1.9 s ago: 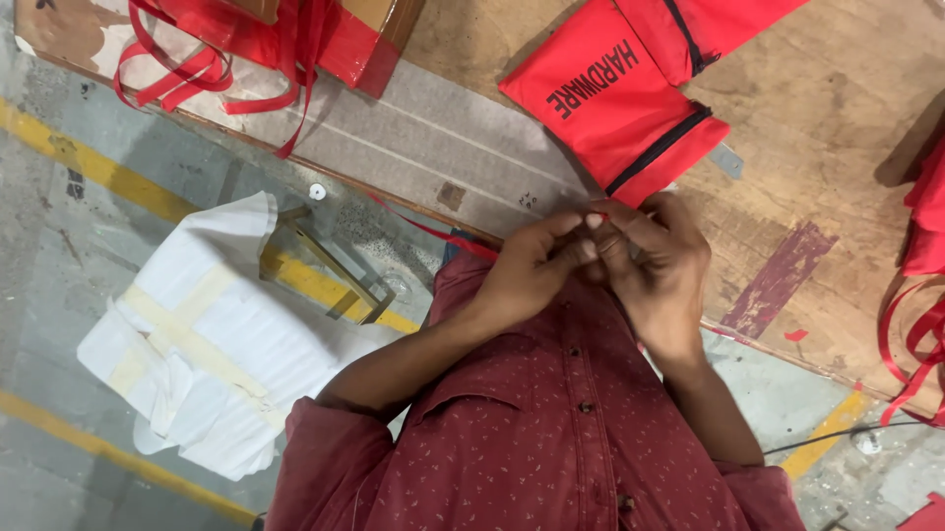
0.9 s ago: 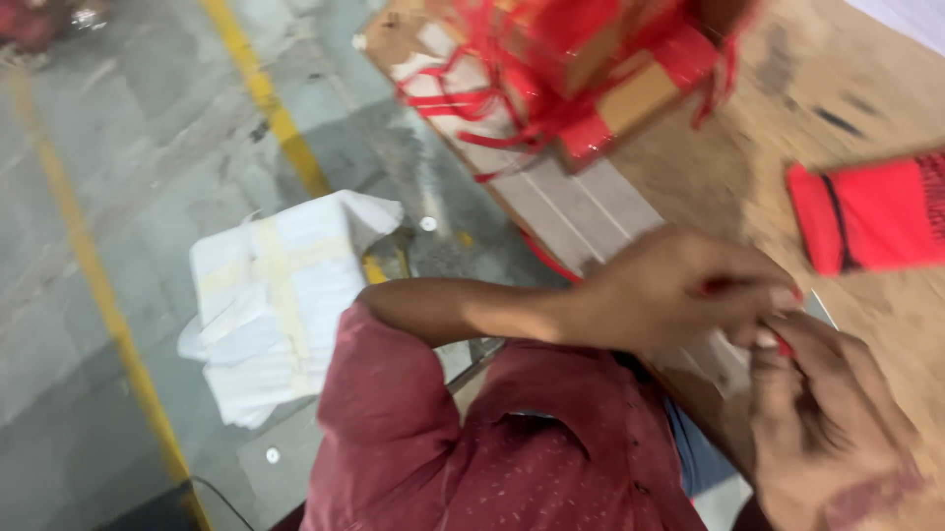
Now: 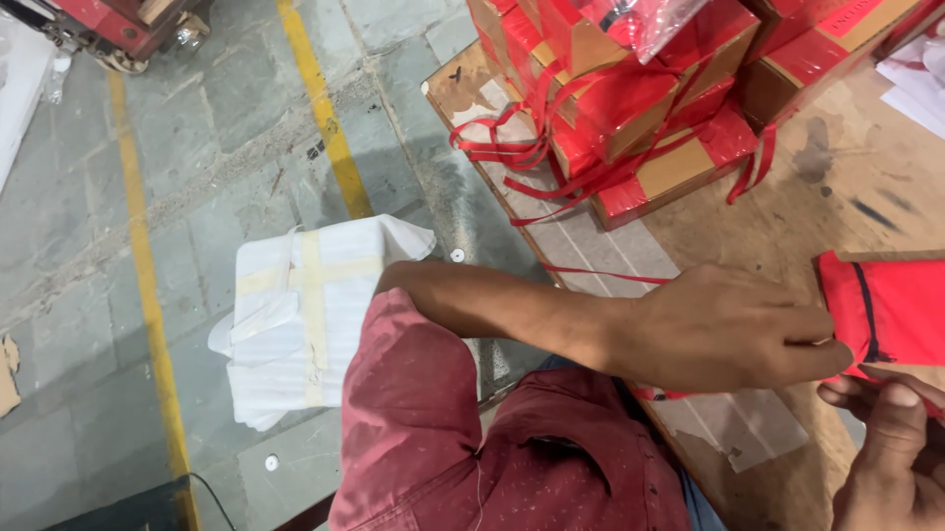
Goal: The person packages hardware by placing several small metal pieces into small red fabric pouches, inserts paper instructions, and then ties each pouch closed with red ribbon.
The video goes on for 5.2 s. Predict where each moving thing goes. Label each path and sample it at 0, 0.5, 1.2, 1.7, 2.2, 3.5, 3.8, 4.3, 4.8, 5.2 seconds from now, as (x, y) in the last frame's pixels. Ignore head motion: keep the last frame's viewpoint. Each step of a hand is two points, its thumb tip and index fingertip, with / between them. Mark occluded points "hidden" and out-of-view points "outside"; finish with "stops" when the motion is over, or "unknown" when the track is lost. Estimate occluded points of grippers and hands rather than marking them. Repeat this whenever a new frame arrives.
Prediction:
red HARDWARE zip pouch: hidden (762, 370) (804, 320) (806, 313) (807, 306) (836, 344) (853, 364) (852, 359) (852, 354) (842, 352)
long red ribbon: (853, 370) (879, 367) (897, 355) (876, 355) (865, 339) (895, 363) (880, 367) (900, 393) (892, 397) (869, 390)
left hand: (797, 374)/(827, 360) (841, 349)/(812, 349) (874, 344)/(901, 345) (851, 363)/(876, 349) (833, 359)/(890, 350) (867, 351)/(879, 340) (872, 351)/(866, 349) (873, 383)/(888, 392) (876, 400)/(908, 386) (853, 401)/(901, 383)
right hand: (906, 403)/(873, 393) (941, 399)/(940, 396) (876, 368)/(889, 366) (880, 356)/(895, 356) (892, 363)/(888, 350) (913, 390)/(936, 396) (899, 384)/(908, 398) (863, 429)/(902, 399) (906, 390)/(910, 389) (890, 388)/(891, 376)

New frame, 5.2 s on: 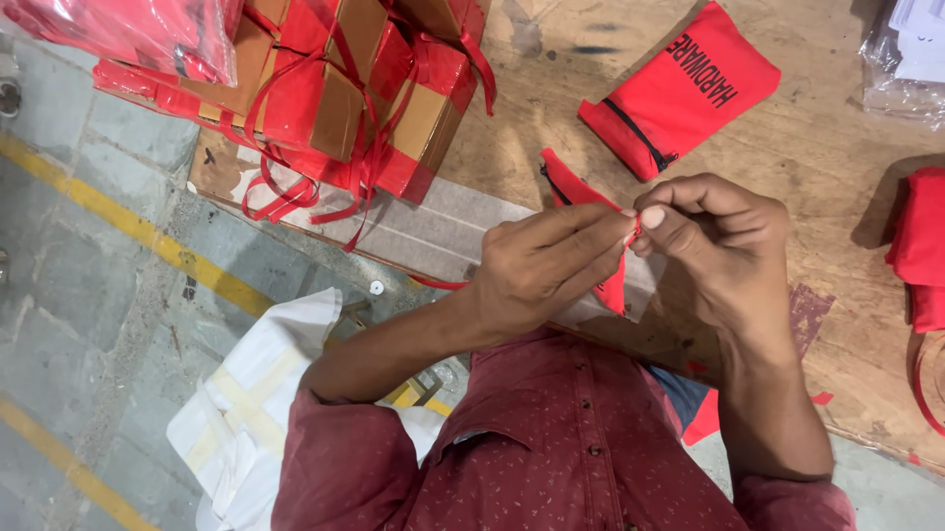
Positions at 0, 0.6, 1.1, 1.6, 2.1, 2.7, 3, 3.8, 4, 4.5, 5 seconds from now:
red HARDWARE zip pouch: (586, 218) (592, 218) (597, 228) (597, 229) (629, 243) (630, 236) (598, 65) (595, 108) hidden hidden hidden
long red ribbon: (632, 229) (637, 221) (642, 213) (644, 219) (649, 210) (654, 198) (594, 188) (552, 256) (541, 270) (542, 299) (567, 323)
flat metal cutter blade: (662, 204) (662, 204) (662, 204) (662, 204) (662, 204) (662, 204) (662, 204) (662, 204) (575, 247) (562, 312) hidden
left hand: (620, 249)/(626, 216) (632, 237)/(642, 217) (641, 225)/(645, 201) (634, 224)/(643, 216) (624, 213)/(643, 208) (620, 217)/(638, 205) (558, 230)/(573, 212) (538, 295)/(543, 283) (526, 299)/(534, 288) (529, 330)/(541, 320) (545, 330)/(549, 311)
right hand: (653, 212)/(649, 202) (653, 221)/(650, 227) (656, 226)/(673, 207) (647, 215)/(667, 206) (658, 224)/(673, 215) (634, 225)/(666, 188) (658, 101)/(650, 69) (630, 282)/(675, 216) (576, 324)/(607, 258) (595, 321)/(599, 306) (593, 325)/(586, 347)

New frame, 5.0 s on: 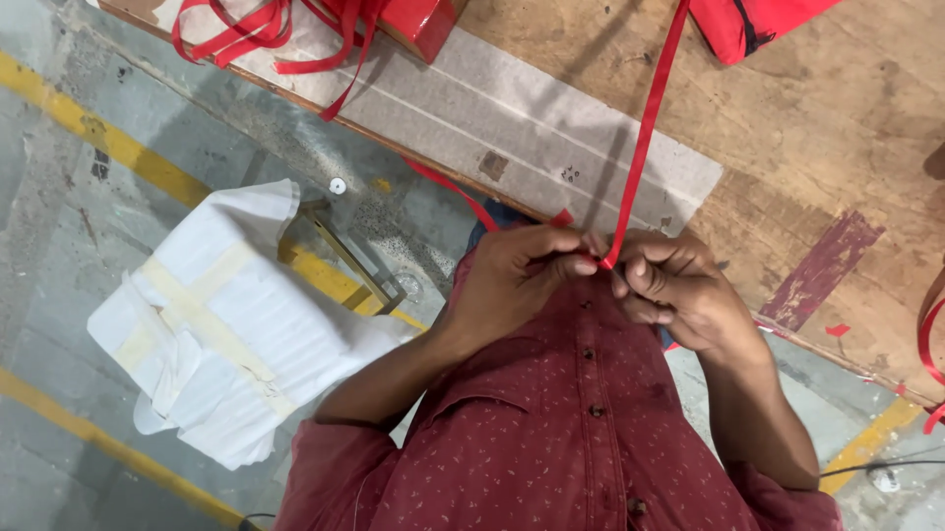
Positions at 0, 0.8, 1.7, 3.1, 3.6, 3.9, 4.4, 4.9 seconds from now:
long red ribbon: (610, 257) (636, 269) (655, 251) (653, 210) (668, 231) (676, 227) (681, 227) (686, 231)
flat metal cutter blade: hidden hidden (683, 225) (693, 241) (687, 216) (688, 219) (687, 229) (687, 246)
left hand: (587, 266)/(594, 243) (632, 268)/(628, 239) (639, 242)/(632, 211) (634, 215)/(629, 207) (664, 251)/(639, 217) (668, 248)/(648, 218) (675, 247)/(668, 221) (673, 240)/(666, 212)
right hand: (639, 261)/(623, 283) (661, 276)/(644, 308) (680, 274)/(669, 299) (706, 268)/(716, 242) (697, 243)/(718, 237) (705, 227)/(690, 233) (697, 229)/(684, 233) (711, 234)/(696, 244)

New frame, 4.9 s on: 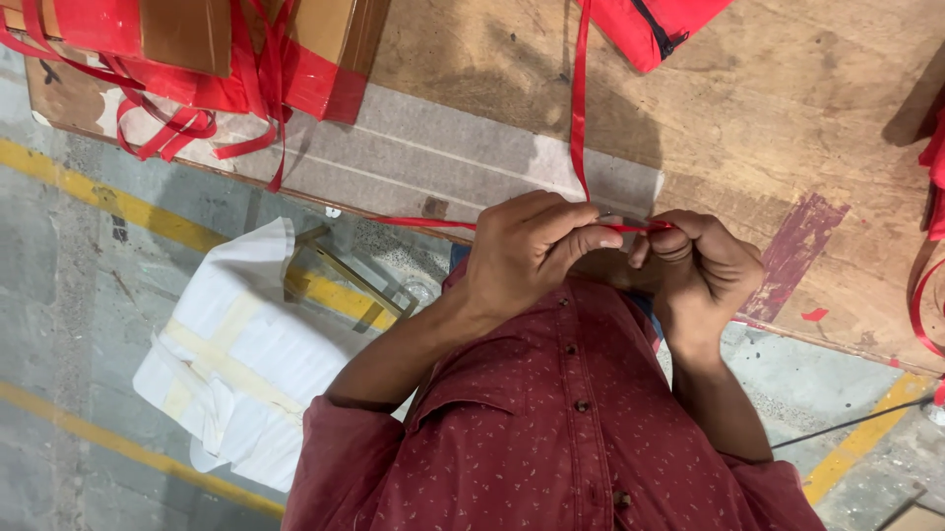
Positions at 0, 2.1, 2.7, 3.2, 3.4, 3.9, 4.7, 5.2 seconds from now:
red HARDWARE zip pouch: (653, 24) (653, 24) outside (521, 95) (529, 100) (529, 100) (532, 92) (502, 98)
long red ribbon: (632, 229) (463, 191) (525, 211) (551, 219) (582, 199) (620, 182) (658, 214) (605, 229)
flat metal cutter blade: (641, 240) (728, 124) stops
left hand: (615, 243)/(603, 215) (449, 211)/(435, 187) (505, 237)/(496, 214) (533, 240)/(528, 219) (565, 230)/(561, 203) (596, 214)/(595, 187) (601, 147)/(623, 117) (497, 227)/(507, 191)
right hand: (662, 225)/(651, 236) outside (604, 45)/outside (630, 122)/(590, 112) (624, 177)/(611, 146) (635, 201)/(616, 177) (649, 232)/(635, 229) (599, 251)/(590, 243)

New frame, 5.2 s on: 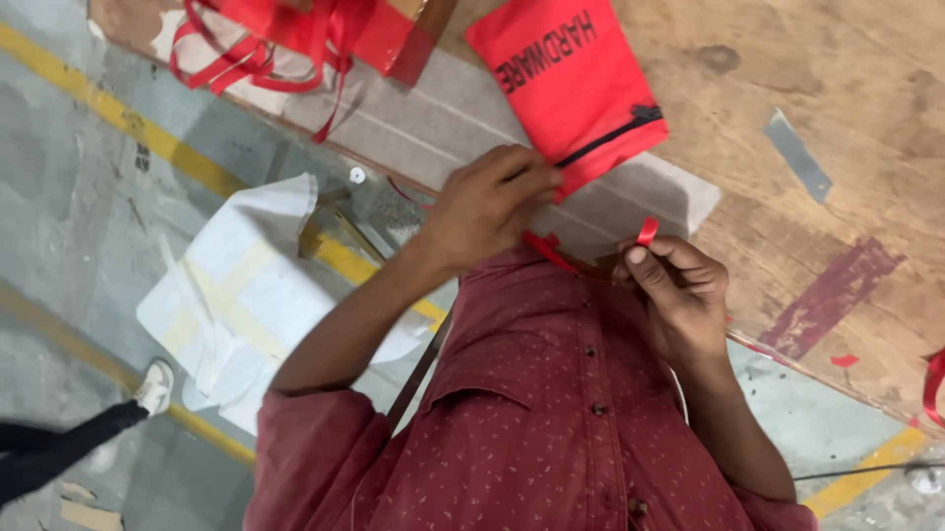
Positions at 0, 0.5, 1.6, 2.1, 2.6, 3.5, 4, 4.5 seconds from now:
red HARDWARE zip pouch: (567, 86) (549, 93) (570, 121) stops
long red ribbon: (645, 236) (640, 219) (635, 173) stops
left hand: (537, 218)/(556, 182) (551, 227)/(568, 199) (560, 232)/(551, 202) (562, 232)/(564, 219) (564, 231)/(569, 224) (556, 218)/(574, 224) (556, 236)/(562, 217) (561, 237)/(562, 217)
right hand: (636, 258)/(627, 248) (627, 232)/(616, 227) (634, 191)/(626, 183) stops

